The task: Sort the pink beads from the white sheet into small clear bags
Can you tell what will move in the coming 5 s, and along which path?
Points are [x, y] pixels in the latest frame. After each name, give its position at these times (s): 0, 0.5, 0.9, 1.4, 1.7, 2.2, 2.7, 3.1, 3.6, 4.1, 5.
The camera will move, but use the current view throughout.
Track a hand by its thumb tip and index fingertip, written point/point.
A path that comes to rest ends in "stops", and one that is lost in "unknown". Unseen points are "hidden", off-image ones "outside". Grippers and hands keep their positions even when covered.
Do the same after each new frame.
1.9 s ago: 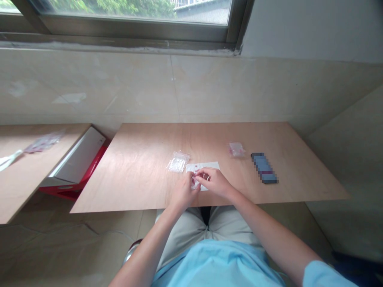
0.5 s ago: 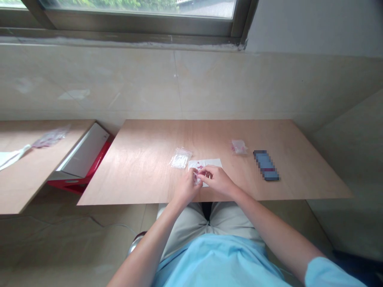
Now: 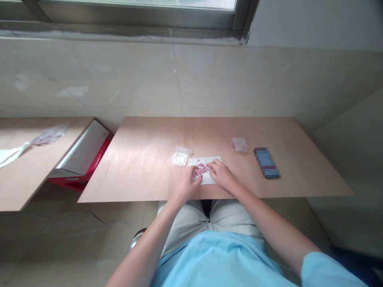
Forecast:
left hand: [201, 176]/[200, 170] [203, 173]/[201, 172] [208, 176]/[209, 171] [202, 170]/[202, 170] [203, 171]/[201, 171] [207, 175]/[207, 174] [202, 170]/[203, 168] [200, 169]/[200, 166] [202, 169]/[201, 167] [203, 169]/[202, 168] [208, 174]/[204, 173]
right hand: [211, 170]/[206, 168] [212, 168]/[211, 170] [202, 169]/[199, 169] [210, 171]/[207, 170] [210, 171]/[209, 171] [210, 162]/[208, 162] [211, 171]/[209, 171] [210, 173]/[206, 171] [209, 173]/[207, 171] [210, 171]/[208, 172] [208, 164]/[205, 164]

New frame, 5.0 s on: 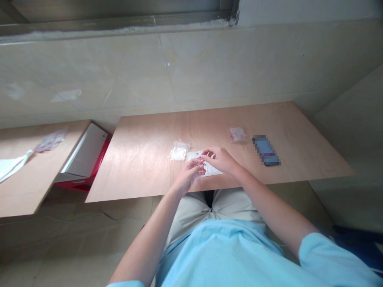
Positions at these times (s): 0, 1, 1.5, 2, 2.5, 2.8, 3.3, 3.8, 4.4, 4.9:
small clear zip bag with pink beads: [196, 174] [195, 174] [197, 173] [195, 174] [195, 174] [196, 173] [196, 171] [196, 172] [204, 178] [208, 176]
left hand: [205, 166]/[201, 165] [202, 164]/[200, 164] [205, 167]/[202, 166] [201, 164]/[198, 164] [202, 164]/[200, 164] [205, 168]/[202, 166] [204, 169]/[202, 167] [206, 170]/[206, 166] [208, 173]/[205, 173] [212, 173]/[211, 175]
right hand: [204, 157]/[202, 157] [207, 161]/[206, 162] [207, 159]/[205, 160] [208, 165]/[204, 160] [210, 164]/[207, 164] [213, 161]/[211, 162] [212, 162]/[210, 162] [205, 160]/[203, 161] [209, 174]/[208, 174] [213, 172]/[212, 175]

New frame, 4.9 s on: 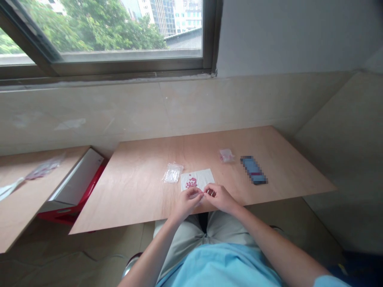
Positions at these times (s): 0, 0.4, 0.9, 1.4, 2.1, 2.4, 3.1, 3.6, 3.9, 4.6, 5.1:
left hand: [204, 194]/[203, 197] [203, 193]/[202, 195] [202, 194]/[202, 195] [200, 192]/[201, 193] [200, 191]/[200, 192] [200, 192]/[201, 193] [200, 191]/[200, 191] [201, 191]/[202, 192] [200, 190]/[201, 192] [198, 189]/[199, 189] [196, 187]/[197, 189]

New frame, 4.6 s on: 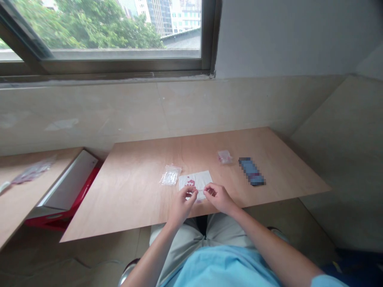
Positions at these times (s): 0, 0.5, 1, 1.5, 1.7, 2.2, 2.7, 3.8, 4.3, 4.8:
small clear zip bag with pink beads: [200, 196] [200, 196] [200, 194] [200, 197] [202, 193] [211, 181] hidden [224, 157] stops
left hand: [197, 192]/[198, 193] [196, 190]/[196, 192] [195, 189]/[196, 190] [200, 194]/[200, 196] [196, 190]/[199, 190] [190, 185]/[189, 178] [171, 180]/[172, 179] [198, 203]/[198, 188] [198, 210]/[198, 202] [201, 218]/[203, 214]
right hand: [205, 192]/[205, 194] [206, 191]/[206, 193] [205, 189]/[205, 192] [203, 193]/[203, 195] [204, 188]/[203, 190] [211, 177]/[210, 176] unknown

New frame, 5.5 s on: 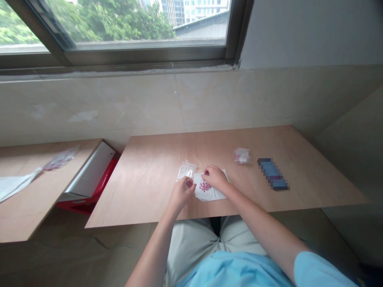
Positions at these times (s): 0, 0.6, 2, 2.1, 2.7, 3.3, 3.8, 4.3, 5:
small clear zip bag: [191, 183] [193, 185] [193, 188] [193, 189] [193, 189] [193, 190] [194, 191] stops
left hand: [195, 185]/[194, 185] [202, 184]/[202, 183] [199, 183]/[199, 183] [198, 183]/[199, 182] [198, 182]/[199, 182] [199, 183]/[200, 182] [200, 184]/[201, 182] [205, 188]/[205, 188] [204, 186]/[203, 187]
right hand: [205, 175]/[206, 176] [200, 172]/[198, 172] [207, 181]/[203, 181] [207, 182]/[203, 182] [207, 182]/[205, 183] [207, 183]/[205, 184] [213, 187]/[212, 187] [209, 179]/[208, 180] [212, 189]/[211, 188]

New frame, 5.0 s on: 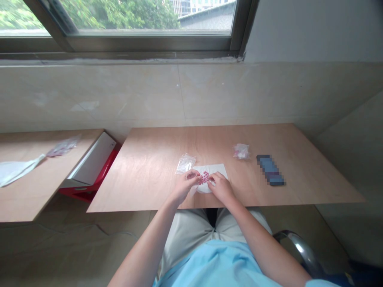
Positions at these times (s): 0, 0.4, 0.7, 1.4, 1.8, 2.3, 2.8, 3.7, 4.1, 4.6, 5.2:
right hand: [209, 182]/[208, 181] [210, 174]/[208, 175] [206, 175]/[203, 175] [210, 182]/[207, 180] [210, 182]/[208, 180] [209, 182]/[208, 180] [209, 172]/[208, 173] [210, 170]/[208, 170] [210, 179]/[208, 179] [208, 183]/[206, 178] [207, 184]/[206, 184]

